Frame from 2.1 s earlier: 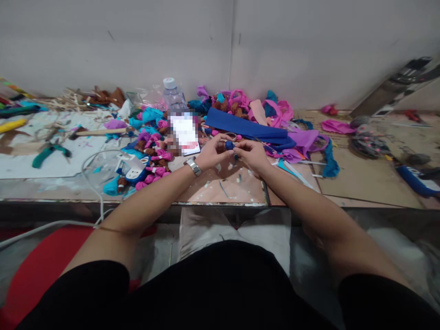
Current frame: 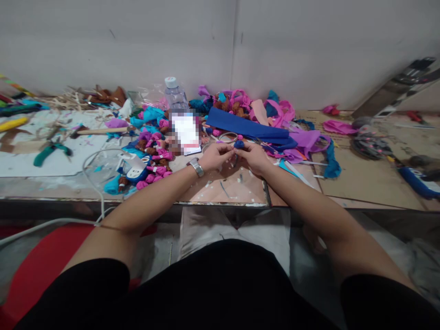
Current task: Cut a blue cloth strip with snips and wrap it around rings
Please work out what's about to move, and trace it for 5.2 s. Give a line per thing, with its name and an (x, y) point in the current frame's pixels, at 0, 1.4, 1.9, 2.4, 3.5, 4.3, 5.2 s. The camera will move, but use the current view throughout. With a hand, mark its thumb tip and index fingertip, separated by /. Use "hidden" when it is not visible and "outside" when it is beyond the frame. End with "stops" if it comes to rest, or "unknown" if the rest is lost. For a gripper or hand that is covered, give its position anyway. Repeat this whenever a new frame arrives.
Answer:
small blue cloth-wrapped piece: (239, 145) (224, 129) (221, 125) (208, 119) hidden hidden hidden
thin white tape ring: (228, 138) (228, 138) (228, 138) (228, 138) (232, 143) (238, 137) (242, 143)
left hand: (238, 152)/(233, 159) (226, 135)/(221, 144) (225, 132)/(219, 142) (212, 123)/(211, 133) (221, 128)/(216, 134) (228, 136)/(222, 140) (233, 145)/(228, 150)

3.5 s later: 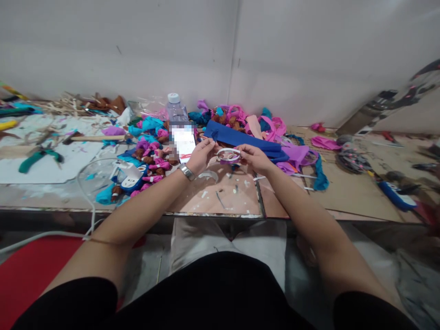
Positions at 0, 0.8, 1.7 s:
left hand: (219, 140)/(214, 146) (225, 148)/(219, 152) (230, 157)/(225, 161)
right hand: (237, 154)/(238, 155) (246, 146)/(240, 150) (243, 150)/(242, 151)

